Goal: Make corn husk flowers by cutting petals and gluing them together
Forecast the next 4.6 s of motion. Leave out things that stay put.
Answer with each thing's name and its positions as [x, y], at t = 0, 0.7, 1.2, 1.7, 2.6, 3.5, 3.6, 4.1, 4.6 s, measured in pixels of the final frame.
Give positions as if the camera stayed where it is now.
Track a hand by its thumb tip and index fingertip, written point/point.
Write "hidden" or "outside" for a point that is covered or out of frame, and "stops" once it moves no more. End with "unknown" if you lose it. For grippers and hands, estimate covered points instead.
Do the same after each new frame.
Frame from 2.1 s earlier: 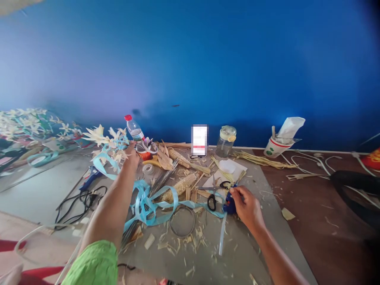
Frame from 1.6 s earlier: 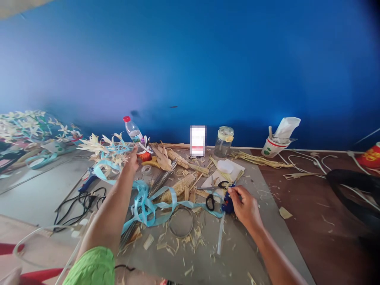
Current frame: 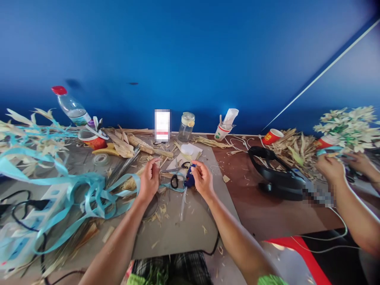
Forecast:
left hand: [158, 166]/[159, 161] [163, 166]/[160, 160] [169, 169]/[167, 164] [169, 169]/[167, 164] [164, 168]/[165, 169] [145, 161]/[148, 166] [139, 160]/[142, 163] [150, 166]/[150, 162] [136, 153]/[136, 150]
right hand: [193, 168]/[190, 164] [170, 166]/[167, 163] [169, 167]/[170, 173] [169, 169]/[171, 173] [171, 167]/[176, 175] [182, 166]/[176, 165] [181, 168]/[174, 167] [176, 169]/[173, 163] [176, 169]/[173, 164]

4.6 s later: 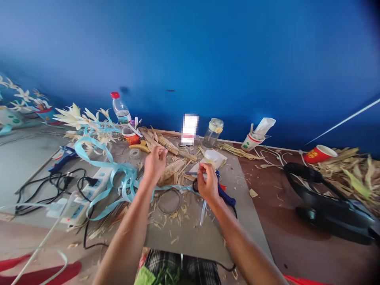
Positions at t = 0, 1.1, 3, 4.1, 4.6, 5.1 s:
bundle of dried corn husks: [152, 142] [217, 143] [186, 153] [182, 154] [181, 157] [177, 159]
left hand: [166, 151]/[166, 149] [199, 177]/[205, 170] [194, 169]/[193, 165] [192, 168]/[193, 165] [198, 177]/[198, 170] [190, 166]/[190, 166]
right hand: [201, 171]/[199, 166] [209, 164]/[206, 157] [200, 167]/[195, 166] [198, 168]/[196, 169] [202, 166]/[202, 171] [198, 169]/[196, 170]

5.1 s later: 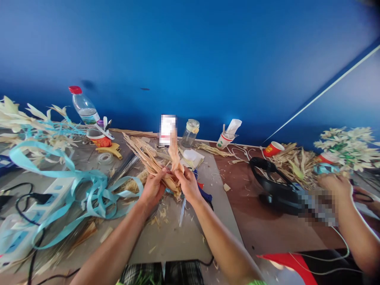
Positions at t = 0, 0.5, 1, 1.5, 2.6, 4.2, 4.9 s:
bundle of dried corn husks: [153, 162] [151, 165] [152, 167] [147, 168] [152, 166] [156, 167] [166, 173]
single corn husk leaf: [175, 150] [197, 149] [192, 150] [198, 155] [192, 153] [171, 157] hidden
left hand: [167, 169]/[168, 168] [168, 172]/[167, 168] [168, 176]/[168, 173] [161, 173]/[162, 169] [163, 172]/[165, 170] [169, 173]/[171, 171] [175, 175]/[174, 175]
right hand: [176, 171]/[174, 172] [183, 165]/[180, 167] [182, 165]/[182, 171] [178, 171]/[177, 170] [186, 167]/[183, 165] [177, 171]/[174, 167] [172, 178]/[176, 180]

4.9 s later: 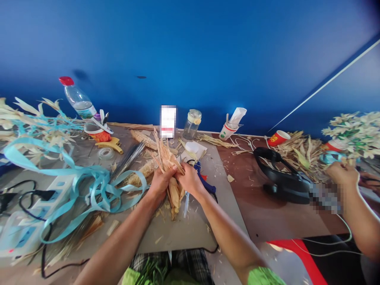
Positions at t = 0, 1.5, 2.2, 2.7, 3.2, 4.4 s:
bundle of dried corn husks: [168, 166] [164, 164] [161, 167] [165, 184] [158, 184] [152, 145]
single corn husk leaf: hidden [193, 159] [207, 164] [210, 166] [207, 167] [182, 149]
left hand: [177, 168]/[176, 168] [172, 163]/[173, 165] [184, 172]/[185, 179] [202, 188]/[194, 193] [189, 182]/[189, 192] [175, 158]/[176, 156]
right hand: [175, 171]/[179, 173] [193, 152]/[189, 160] [215, 150]/[216, 153] [215, 152]/[219, 154] [212, 150]/[214, 153] [172, 170]/[176, 156]

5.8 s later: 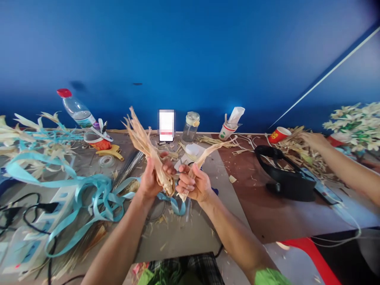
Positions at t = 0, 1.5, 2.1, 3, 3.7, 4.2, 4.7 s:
single corn husk leaf: [199, 162] [187, 161] [189, 161] [163, 148] stops
blue hot glue gun: [213, 190] [213, 190] [213, 190] [213, 190] [200, 178] [209, 169] [213, 164]
left hand: [145, 152]/[164, 153] [183, 172]/[178, 174] [181, 176]/[180, 174] [168, 164]/[167, 163] stops
right hand: [193, 166]/[181, 175] [186, 164]/[187, 164] [192, 160]/[196, 171] [192, 163]/[192, 160] [204, 184]/[208, 177] [209, 177]/[211, 172] [216, 168]/[221, 159]

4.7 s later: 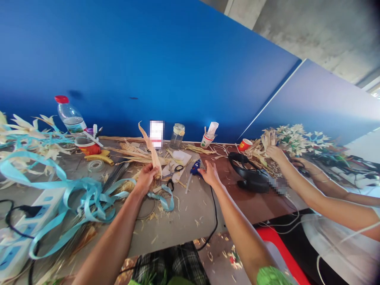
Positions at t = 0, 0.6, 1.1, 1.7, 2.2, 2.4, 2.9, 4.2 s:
single corn husk leaf: [153, 153] [155, 156] [150, 151] [147, 158] [142, 154] [144, 153] [160, 156] [173, 161]
black-handled scissors: [173, 177] [173, 177] [171, 180] [175, 180] [180, 173] [184, 169] [188, 161] [183, 165]
left hand: [160, 167]/[159, 167] [160, 168]/[158, 166] [159, 167]/[158, 165] [152, 162]/[153, 163] [146, 160]/[148, 161] [148, 160]/[150, 162] [154, 163]/[156, 167] [170, 174]/[166, 165]
right hand: [199, 171]/[202, 163] [174, 181]/[173, 170] [167, 186]/[169, 172] [174, 184]/[173, 173] [182, 177]/[179, 172] [185, 173]/[183, 169] [191, 161]/[189, 164] [177, 168]/[180, 164]

